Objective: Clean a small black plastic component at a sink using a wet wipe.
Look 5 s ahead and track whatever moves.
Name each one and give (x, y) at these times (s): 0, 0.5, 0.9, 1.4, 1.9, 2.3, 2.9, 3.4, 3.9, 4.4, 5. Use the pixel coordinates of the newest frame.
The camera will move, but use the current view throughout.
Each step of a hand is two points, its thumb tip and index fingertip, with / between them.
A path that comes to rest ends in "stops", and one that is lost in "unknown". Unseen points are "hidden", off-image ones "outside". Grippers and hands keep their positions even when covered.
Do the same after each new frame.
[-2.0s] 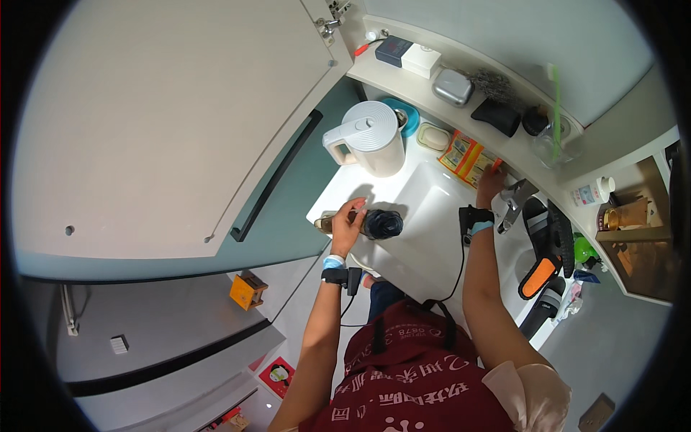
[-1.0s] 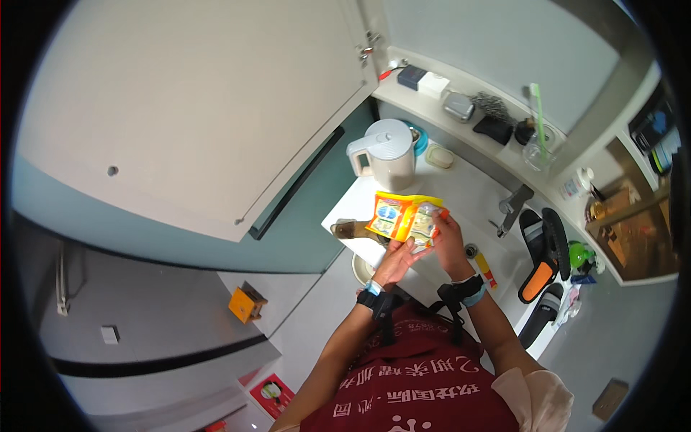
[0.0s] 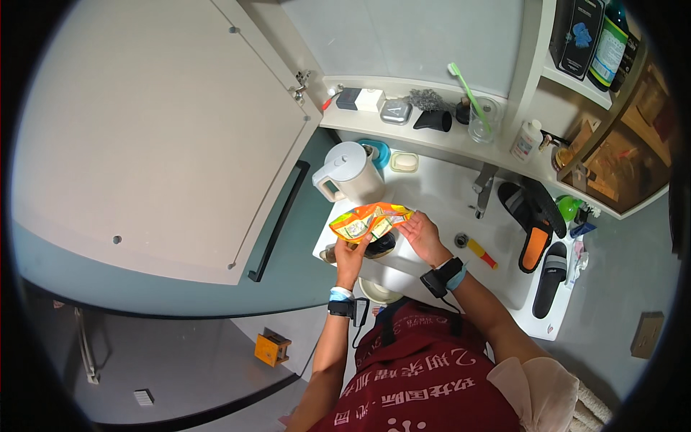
yellow and orange plastic packet: (370, 221) (372, 218) (368, 215) (402, 193) (437, 170) stops
left hand: (370, 236)/(358, 225) (371, 231)/(359, 220) (369, 228)/(359, 219) (405, 212)/(407, 202) (434, 197)/(435, 195) (358, 240)/(357, 233) (363, 237)/(357, 225) (388, 242)/(378, 227) (374, 248)/(371, 244) (372, 249)/(372, 249) (369, 243)/(368, 244)
right hand: (417, 210)/(402, 209) (417, 208)/(405, 208) (418, 208)/(405, 208) (444, 231)/(435, 222) (448, 233)/(441, 231) (397, 228)/(390, 225) (373, 222)/(363, 222) (387, 214)/(369, 222) (375, 244)/(374, 237) (376, 237)/(373, 236) (381, 231)/(380, 230)

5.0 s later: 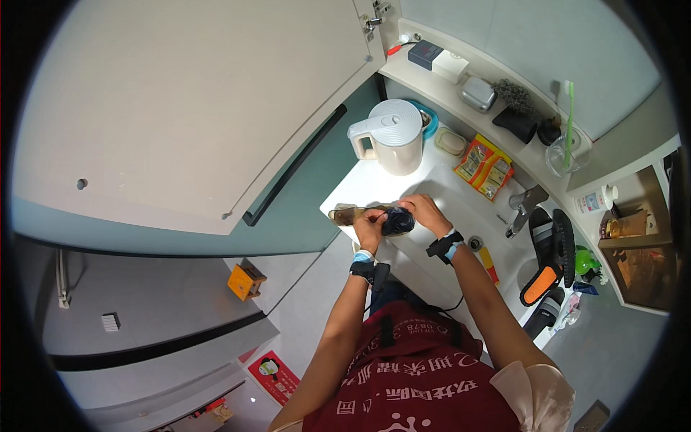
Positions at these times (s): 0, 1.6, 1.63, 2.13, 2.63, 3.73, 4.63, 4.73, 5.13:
right hand: (402, 206)/(401, 205) (411, 209)/(411, 215) (410, 212)/(410, 217) (402, 224)/(402, 223) (403, 224)/(405, 225) (407, 213)/(403, 215) (406, 227)/(404, 227) (410, 228)/(408, 224) (413, 225)/(414, 226)

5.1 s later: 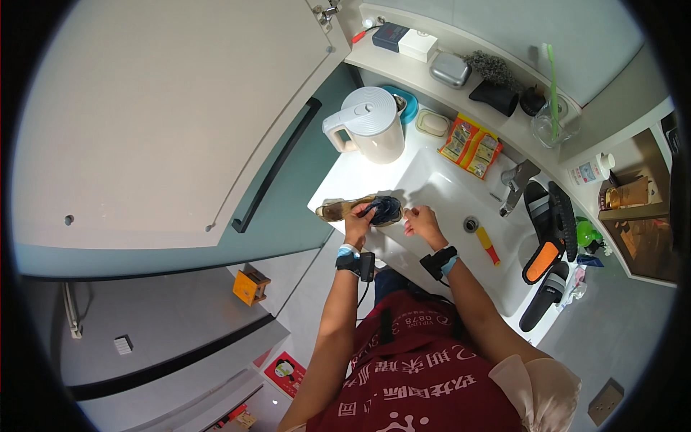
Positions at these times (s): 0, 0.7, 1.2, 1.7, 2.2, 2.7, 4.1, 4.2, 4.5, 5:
left hand: (373, 208)/(374, 206) (372, 210)/(372, 206) (371, 211)/(371, 207) (374, 212)/(374, 206) (383, 200)/(368, 182) (388, 204)/(387, 196) (375, 205)/(372, 205) stops
right hand: (403, 213)/(404, 214) (396, 206)/(393, 207) (394, 201)/(391, 201) (389, 197)/(388, 195) (394, 198)/(389, 190) (414, 193)/(403, 180) (386, 210)/(389, 200) (386, 210)/(389, 199) (386, 211)/(388, 200) (385, 199)/(389, 200)

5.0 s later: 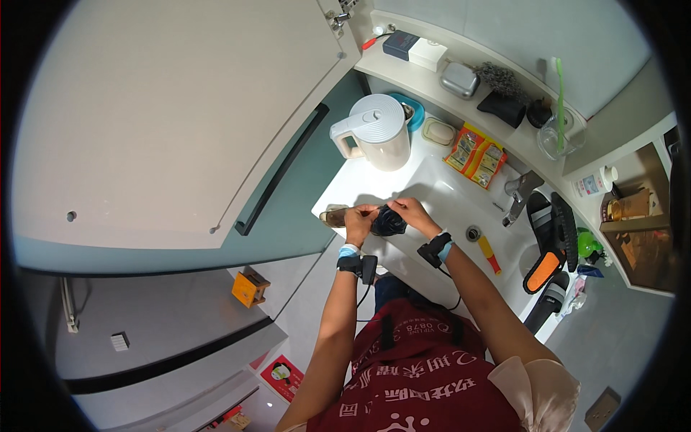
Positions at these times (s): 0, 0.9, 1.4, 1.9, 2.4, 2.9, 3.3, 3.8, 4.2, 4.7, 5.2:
left hand: (377, 209)/(376, 210) (373, 205)/(372, 209) (376, 223)/(379, 221) (374, 225)/(375, 223) (360, 224)/(364, 225) (386, 232)/(384, 237) (389, 229)/(387, 237) (377, 228)/(379, 236) stops
right hand: (389, 206)/(393, 207) (384, 203)/(388, 203) (386, 203)/(384, 202) (385, 224)/(379, 209) (383, 220)/(379, 209) (395, 216)/(395, 202) (401, 238)/(398, 238) (385, 230)/(385, 234) (405, 226)/(406, 226) (397, 229)/(398, 227) (407, 226)/(406, 222)

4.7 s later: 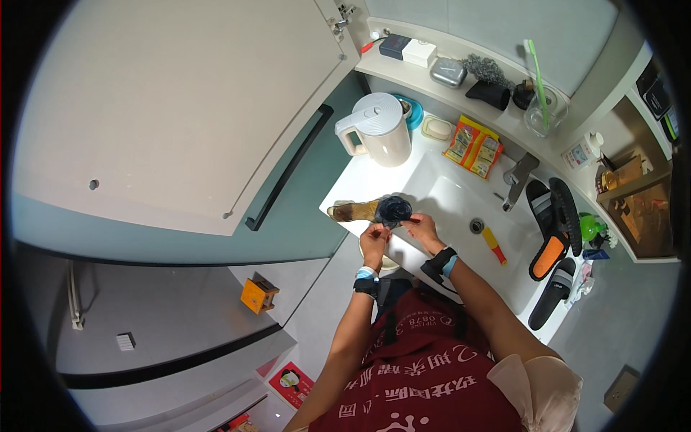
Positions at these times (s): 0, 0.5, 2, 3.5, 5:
left hand: (387, 226)/(387, 228) (386, 226)/(388, 231) (387, 223)/(387, 229) (383, 213)/(382, 218) (386, 203)/(385, 200)
right hand: (403, 224)/(404, 222) (412, 220)/(411, 216) (404, 219)/(403, 219) (400, 221)/(400, 223) (397, 203)/(396, 202)

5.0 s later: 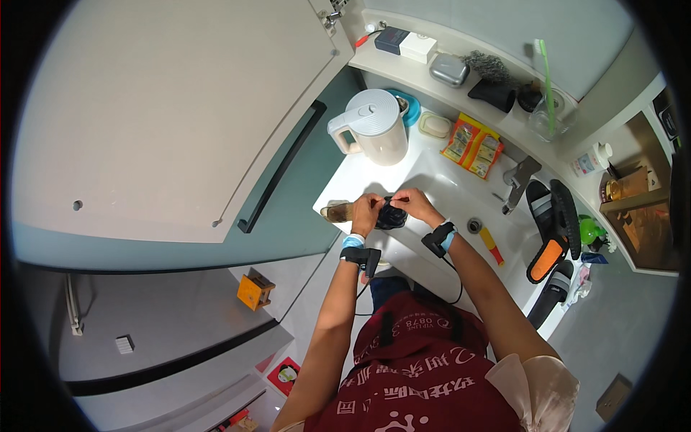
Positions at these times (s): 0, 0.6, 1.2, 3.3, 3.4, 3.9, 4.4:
left hand: (382, 203)/(381, 199) (388, 203)/(384, 202) (385, 199)/(382, 200) (385, 211)/(382, 208) (385, 211)/(382, 207) (385, 212)/(381, 204) (389, 226)/(386, 230)
right hand: (393, 203)/(392, 201) (396, 214)/(395, 193) (406, 210)/(403, 199) (402, 212)/(403, 216) (401, 219)/(402, 221) (394, 222)/(396, 222) (392, 223)/(393, 224)

